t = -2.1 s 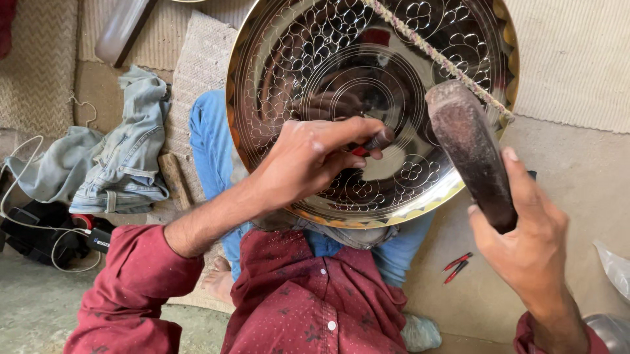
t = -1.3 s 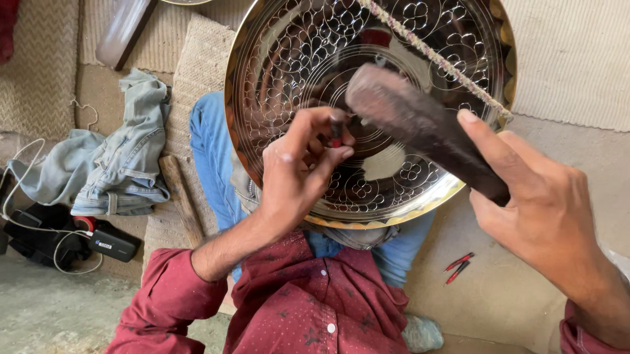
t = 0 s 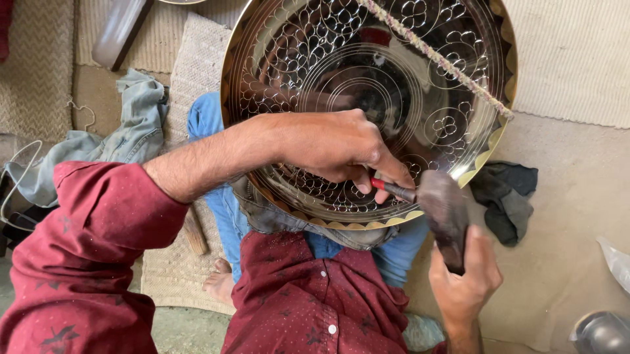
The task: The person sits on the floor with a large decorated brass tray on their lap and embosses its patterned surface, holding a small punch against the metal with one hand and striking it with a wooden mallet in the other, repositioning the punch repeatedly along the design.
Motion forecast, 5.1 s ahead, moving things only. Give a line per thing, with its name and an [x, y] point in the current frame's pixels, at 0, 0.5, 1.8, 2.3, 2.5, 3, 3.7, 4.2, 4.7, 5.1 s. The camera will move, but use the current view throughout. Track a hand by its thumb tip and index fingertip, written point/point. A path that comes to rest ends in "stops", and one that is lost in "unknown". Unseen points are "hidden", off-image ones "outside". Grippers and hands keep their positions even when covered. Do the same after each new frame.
dark wooden mallet: [446, 218] [501, 262] [458, 196] [498, 224] [489, 230] [488, 236] [499, 215] [491, 234] [467, 172] [449, 121]
small red and steel punch: [392, 188] [405, 149] [409, 170] [404, 182] [402, 190] [429, 165] [419, 170] [412, 191] [404, 155] [359, 135]
left hand: [368, 186]/[422, 186] [389, 163]/[421, 135] [386, 181]/[436, 155] [381, 188]/[436, 177] [371, 184]/[433, 186] [400, 172]/[456, 158] [395, 183]/[448, 158] [389, 189]/[444, 195] [389, 164]/[425, 134] [356, 147]/[360, 110]
right hand: [437, 245]/[490, 237] [428, 235]/[497, 233] [438, 237]/[496, 208] [434, 242]/[499, 226] [427, 241]/[488, 231] [427, 240]/[488, 235] [466, 239]/[529, 236] [431, 241]/[501, 235] [470, 214]/[529, 168] [512, 178]/[490, 99]

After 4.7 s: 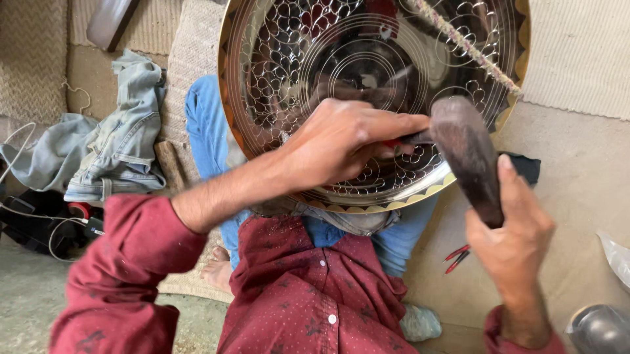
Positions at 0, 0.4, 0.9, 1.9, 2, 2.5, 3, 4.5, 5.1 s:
dark wooden mallet: [470, 160] [454, 106] [429, 112] [493, 163] [520, 181] [472, 168] [458, 90] [470, 169] [532, 147]
small red and steel punch: [407, 141] [361, 119] [340, 130] [408, 150] [410, 161] [398, 143] [353, 120] [393, 150] [365, 112]
left hand: [390, 150]/[429, 119] [358, 132]/[362, 92] [353, 132]/[330, 106] [394, 161]/[435, 136] [393, 166]/[442, 150] [383, 151]/[420, 122] [350, 137]/[354, 101] [378, 154]/[419, 130] [368, 129]/[378, 94]
right hand: [472, 204]/[534, 156] [517, 166]/[498, 82] [516, 162]/[466, 81] [484, 208]/[530, 156] [476, 221]/[555, 182] [472, 209]/[527, 166] [506, 172]/[486, 91] [479, 209]/[520, 170] [466, 192]/[547, 159]

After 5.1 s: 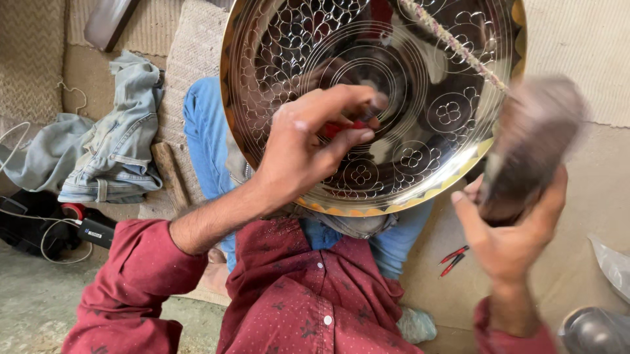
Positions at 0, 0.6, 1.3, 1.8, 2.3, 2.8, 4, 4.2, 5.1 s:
dark wooden mallet: [527, 152] [550, 222] [442, 211] [450, 222] [533, 237] [468, 151] [496, 212] [500, 213] [506, 202]
small red and steel punch: [364, 116] [394, 144] [399, 184] [405, 186] [403, 174] [382, 142] [401, 170] [399, 177] [392, 160]
left hand: [367, 132]/[377, 99] [378, 155]/[413, 119] [374, 189]/[428, 181] [386, 184]/[431, 188] [378, 181]/[430, 165] [367, 152]/[401, 119] [379, 179]/[427, 160] [377, 181]/[428, 169] [376, 171]/[415, 142]
right hand: [462, 196]/[541, 164] [481, 228]/[583, 225] [424, 244]/[463, 230] [417, 240]/[469, 231] [451, 232]/[527, 227] [475, 205]/[518, 146] [440, 231]/[497, 208] [431, 231]/[487, 210] [452, 227]/[506, 194]

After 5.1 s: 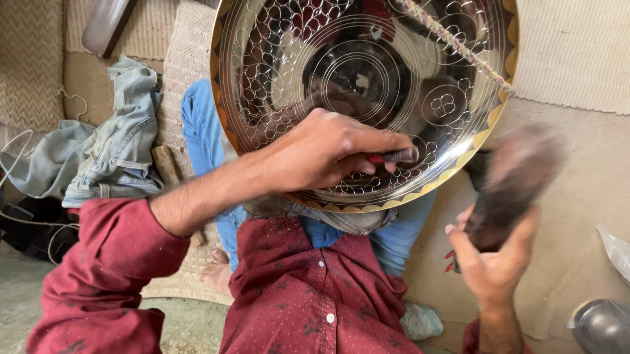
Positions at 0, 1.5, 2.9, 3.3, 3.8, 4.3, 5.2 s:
dark wooden mallet: [509, 195] [478, 146] [462, 107] [453, 101] [573, 147] [442, 199] [462, 166]
small red and steel punch: [390, 156] [378, 147] [350, 139] [345, 139] [361, 141] [388, 179] [370, 145]
left hand: [374, 168]/[413, 137] [370, 160]/[392, 126] [346, 159]/[353, 116] [346, 160]/[345, 119] [356, 160]/[365, 119] [371, 192]/[415, 166] [362, 166]/[384, 132]
right hand: [455, 222]/[508, 187] [473, 204]/[504, 147] [477, 178]/[502, 93] [491, 179]/[469, 94] [501, 180]/[521, 169] [442, 237]/[488, 198] [464, 213]/[494, 159]

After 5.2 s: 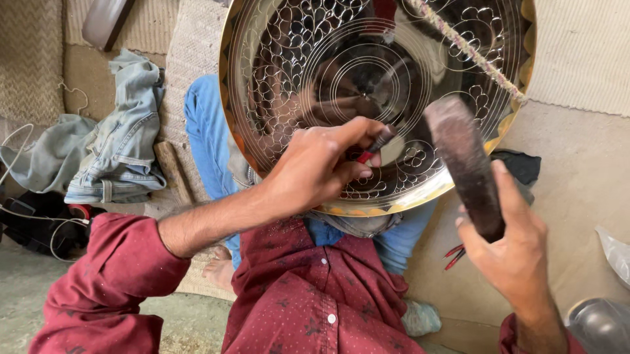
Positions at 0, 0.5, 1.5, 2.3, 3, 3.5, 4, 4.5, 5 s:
dark wooden mallet: [467, 167] [492, 167] [453, 228] [520, 95] [423, 135] [493, 230] [452, 236] [540, 169] [443, 145]
small red and steel punch: [375, 146] [383, 166] [393, 184] [348, 144] [331, 146] [385, 182] [384, 191] [362, 154] [336, 147]
left hand: [367, 167]/[390, 133] [366, 179]/[399, 146] [366, 189]/[414, 186] [346, 166]/[351, 127] [344, 165]/[327, 135] [368, 193]/[414, 164] [361, 199]/[411, 178] [351, 178]/[373, 131] [337, 171]/[334, 126]
right hand: [466, 215]/[499, 162] [467, 222]/[507, 165] [417, 249]/[468, 230] [492, 186]/[539, 97] [503, 193]/[457, 106] [426, 263]/[464, 238] [422, 262]/[469, 246] [483, 229]/[568, 174] [501, 199]/[477, 125]

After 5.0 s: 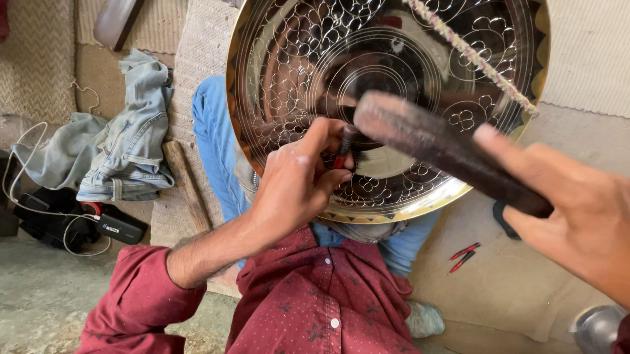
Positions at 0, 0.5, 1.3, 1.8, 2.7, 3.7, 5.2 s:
dark wooden mallet: [451, 150] [537, 139] [459, 236] [469, 184] [474, 197] [441, 154] [519, 144]
small red and steel punch: [343, 150] [376, 164] [387, 207] [333, 149] [379, 178] [342, 152] [430, 128]
left hand: [343, 175]/[340, 130] [363, 185]/[386, 143] [363, 213]/[412, 199] [338, 172]/[330, 130] [362, 192]/[399, 161] [341, 171]/[344, 133] [417, 139]/[452, 104]
right hand: [509, 206]/[487, 131] [508, 212]/[594, 151] [420, 266]/[472, 238] [474, 221]/[508, 191] [474, 242]/[511, 197] [489, 212]/[475, 138] [529, 194]/[584, 162]

